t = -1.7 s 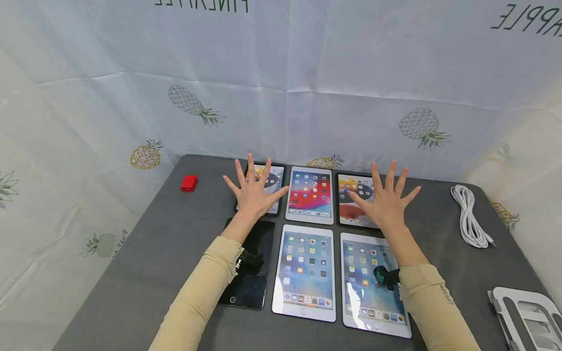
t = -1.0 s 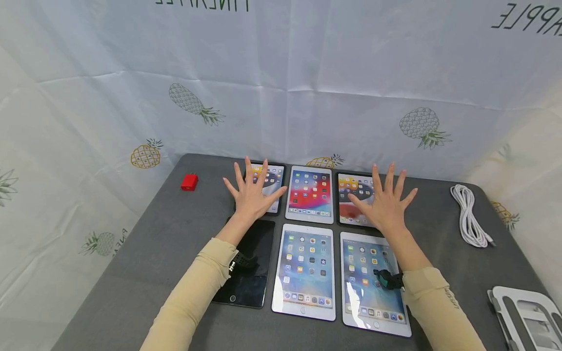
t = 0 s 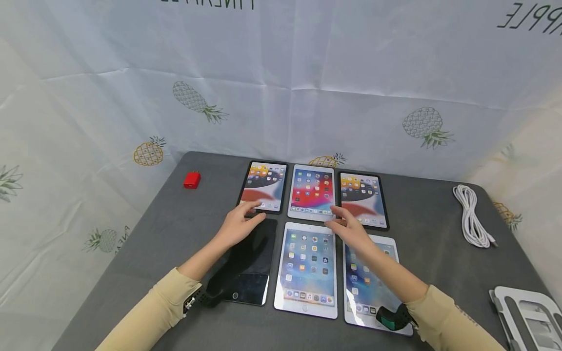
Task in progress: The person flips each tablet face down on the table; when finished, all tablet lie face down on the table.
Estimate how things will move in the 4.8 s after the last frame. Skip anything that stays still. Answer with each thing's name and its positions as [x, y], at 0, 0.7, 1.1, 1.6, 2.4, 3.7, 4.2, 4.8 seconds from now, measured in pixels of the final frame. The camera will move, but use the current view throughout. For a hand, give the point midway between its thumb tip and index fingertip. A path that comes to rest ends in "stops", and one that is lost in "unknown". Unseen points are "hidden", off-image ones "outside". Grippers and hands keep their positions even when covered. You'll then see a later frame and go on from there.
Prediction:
space gray tablet with dark screen: [245, 258] [245, 258] [245, 258] [245, 258] [243, 253] [274, 251] [269, 252] [262, 254]
left hand: [261, 210] [243, 228] [226, 232] [219, 234] [224, 233] [261, 248] [246, 246] [237, 252]
right hand: [330, 216] [288, 245] [280, 251] [278, 248] [271, 252] [278, 244] [284, 247] [277, 250]

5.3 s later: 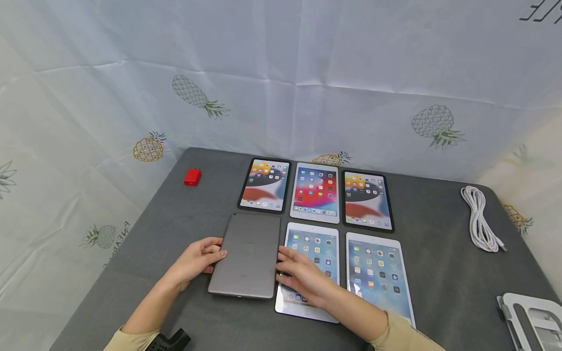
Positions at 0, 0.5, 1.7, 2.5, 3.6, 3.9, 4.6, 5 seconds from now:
left hand: [222, 250] [220, 252] [220, 254] [260, 262] [288, 249] [285, 245] [284, 244] [290, 248]
right hand: [278, 258] [275, 263] [276, 266] [313, 258] [344, 254] [345, 255] [343, 258] [340, 259]

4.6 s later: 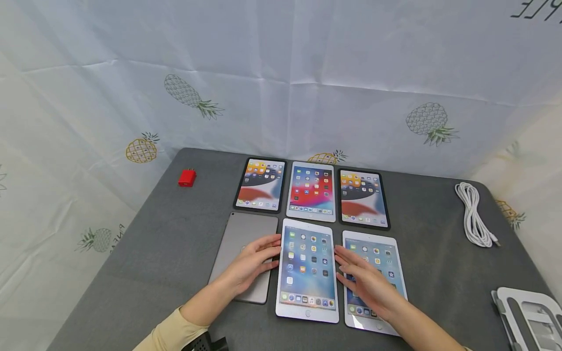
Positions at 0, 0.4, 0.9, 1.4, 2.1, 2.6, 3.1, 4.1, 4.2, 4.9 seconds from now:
gold tablet with white bezel: [307, 268] [309, 267] [308, 264] [315, 261] [323, 264] [325, 266] [318, 266] [309, 264] stops
left hand: [280, 244] [286, 248] [291, 253] [311, 253] [306, 268] [299, 267] [294, 262] [285, 264] stops
right hand: [339, 257] [337, 258] [321, 261] [312, 255] [329, 256] [344, 261] [337, 266] [333, 265] stops

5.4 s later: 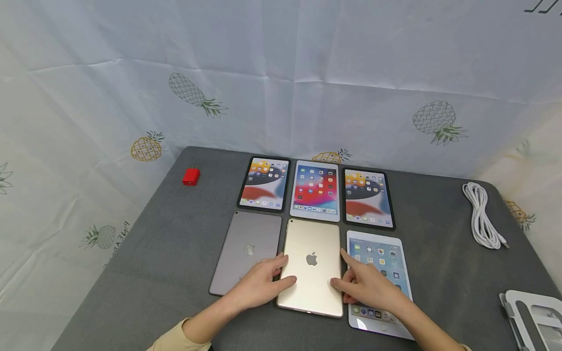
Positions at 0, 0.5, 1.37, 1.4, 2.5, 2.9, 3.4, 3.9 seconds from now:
left hand: [293, 268] [294, 274] [295, 278] [295, 278] [295, 279] [296, 280] [313, 287] [339, 294]
right hand: [336, 268] [337, 268] [338, 272] [338, 272] [335, 278] [336, 278] [356, 270] [399, 264]

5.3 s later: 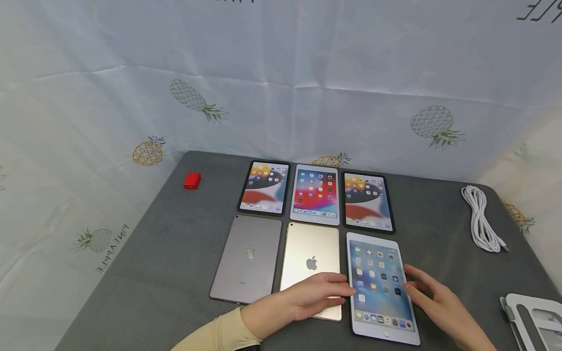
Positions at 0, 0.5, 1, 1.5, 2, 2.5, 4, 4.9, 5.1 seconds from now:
gold tablet with white bezel: [380, 286] [373, 279] [374, 279] [384, 278] [399, 280] [400, 277] [382, 280] stops
left hand: [354, 289] [358, 283] [362, 283] [383, 291] [395, 302] [375, 293] [369, 310] [367, 309] unknown
right hand: [405, 278] [388, 277] [374, 270] [380, 268] [400, 267] [419, 264] [405, 277] stops

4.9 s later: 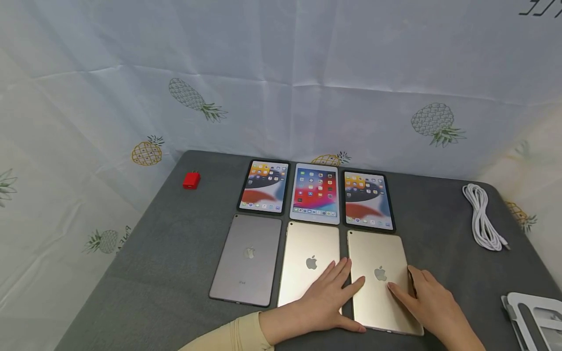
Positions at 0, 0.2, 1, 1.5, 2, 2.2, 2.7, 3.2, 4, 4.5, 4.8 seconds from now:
black-bezel tablet with colorful screen: [367, 200] [367, 200] [367, 200] [367, 200] [367, 200] [367, 200] [367, 201] [369, 199] [375, 192] [360, 185] [351, 186]
right hand: [404, 279] [403, 280] [396, 238] [392, 225] [388, 225] [389, 225] [396, 219] [402, 214] [401, 208] [375, 204] [361, 211]

